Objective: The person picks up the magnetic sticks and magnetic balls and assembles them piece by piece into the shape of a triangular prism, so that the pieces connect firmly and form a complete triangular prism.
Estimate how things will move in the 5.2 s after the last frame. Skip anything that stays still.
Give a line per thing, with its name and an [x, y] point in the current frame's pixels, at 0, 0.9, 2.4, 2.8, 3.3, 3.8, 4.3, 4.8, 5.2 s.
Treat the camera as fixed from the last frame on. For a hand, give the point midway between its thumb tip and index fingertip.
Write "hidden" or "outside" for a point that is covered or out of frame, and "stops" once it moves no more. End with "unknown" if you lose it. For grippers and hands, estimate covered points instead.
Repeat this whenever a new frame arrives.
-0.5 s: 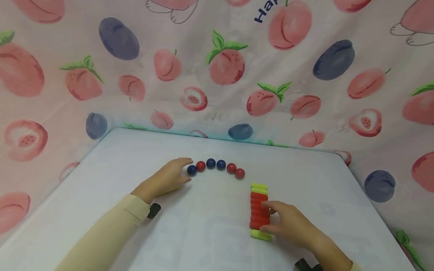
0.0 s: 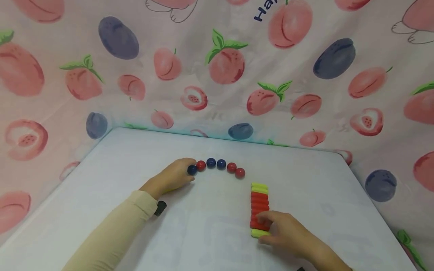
blue magnetic ball: [192, 170] [193, 175] [199, 189] [204, 191] [209, 197] [212, 201] [207, 200] [203, 204] [201, 206]
lime green magnetic stick: [260, 234] [261, 235] [248, 215] [238, 205] [231, 201] [227, 202] [221, 201] [217, 205] [215, 207]
left hand: [196, 170] [197, 174] [204, 188] [210, 192] [214, 198] [218, 201] [212, 202] [208, 207] [209, 207]
right hand: [257, 230] [258, 236] [242, 216] [234, 204] [227, 201] [225, 203] [228, 201] [224, 205] [221, 207]

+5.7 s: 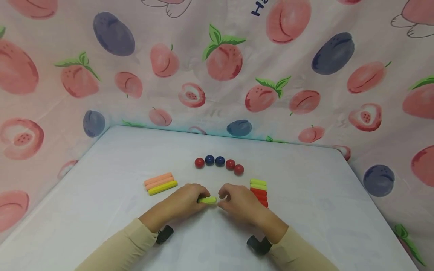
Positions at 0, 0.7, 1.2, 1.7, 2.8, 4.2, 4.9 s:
lime green magnetic stick: [207, 200] [203, 196] [203, 196] [203, 195] [204, 198] [202, 204] [200, 208]
red magnetic ball: [239, 169] [239, 170] [232, 181] [225, 189] [219, 193] [212, 196] [212, 197]
right hand: [220, 200] [241, 171] [237, 176] [225, 188] [218, 193] [214, 196] [225, 191]

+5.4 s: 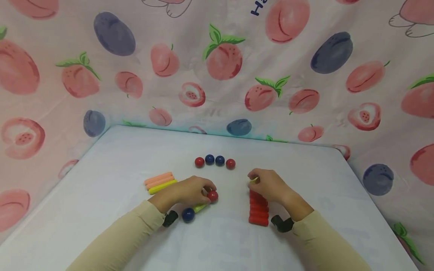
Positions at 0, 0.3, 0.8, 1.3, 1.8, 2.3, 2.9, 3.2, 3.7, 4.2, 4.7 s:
blue magnetic ball: [188, 215] [185, 213] [180, 211] [180, 212] [181, 212] [180, 211] [181, 213] [181, 213] [180, 213] [181, 215] [180, 217]
lime green magnetic stick: [200, 208] [196, 206] [193, 205] [193, 205] stops
red magnetic ball: [213, 196] [210, 195] [207, 195] [207, 194] [206, 193] [206, 193] [206, 194] [206, 194] [205, 194] stops
lime green magnetic stick: [256, 181] [256, 181] [256, 180] [255, 179] [251, 179] [244, 179] [225, 188] [220, 190] [217, 192] stops
left hand: [214, 197] [211, 196] [208, 194] [209, 194] [210, 193] [209, 194] [209, 194] [209, 194] [209, 194] stops
right hand: [249, 181] [258, 178] [260, 176] [259, 175] [254, 177] [247, 177] [228, 186] [223, 188] [220, 190] stops

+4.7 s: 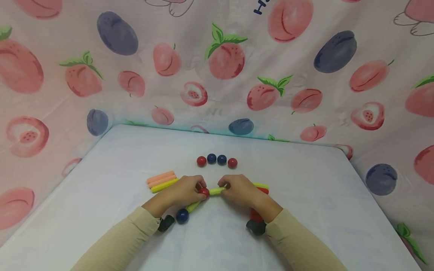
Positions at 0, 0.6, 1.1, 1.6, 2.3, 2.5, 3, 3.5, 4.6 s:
red magnetic ball: [233, 163] [233, 163] [233, 163] [232, 163] [234, 170] [236, 173] [228, 181] [224, 184] [223, 185]
right hand: [220, 189] [230, 182] [238, 170] [237, 163] [233, 167] [234, 172] [227, 180] [223, 184] [221, 184]

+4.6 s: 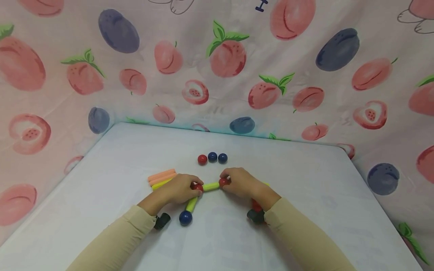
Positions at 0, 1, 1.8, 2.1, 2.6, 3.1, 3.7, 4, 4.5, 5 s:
blue magnetic ball: [186, 218] [194, 223] [210, 219] [213, 218] [218, 213] stops
lime green magnetic stick: [192, 204] [194, 207] [202, 206] [203, 206] [205, 204] stops
lime green magnetic stick: [258, 183] [258, 183] [258, 183] [258, 183] [258, 183] [258, 183] [258, 183] [258, 182] [254, 181] [247, 179]
left hand: [204, 189] [201, 194] [200, 193] [198, 196] [198, 196] [201, 193] stops
right hand: [222, 183] [223, 184] [223, 184] [222, 184] [226, 181] [248, 175] [259, 179] [259, 179] [255, 178] [248, 178]

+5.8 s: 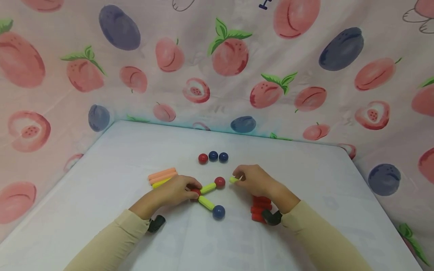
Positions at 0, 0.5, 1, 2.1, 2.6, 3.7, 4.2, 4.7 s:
lime green magnetic stick: [235, 180] [229, 186] [229, 189] [228, 192] [224, 195] [220, 196] stops
right hand: [235, 180] [230, 184] [231, 185] [232, 194] [228, 197] [220, 205] stops

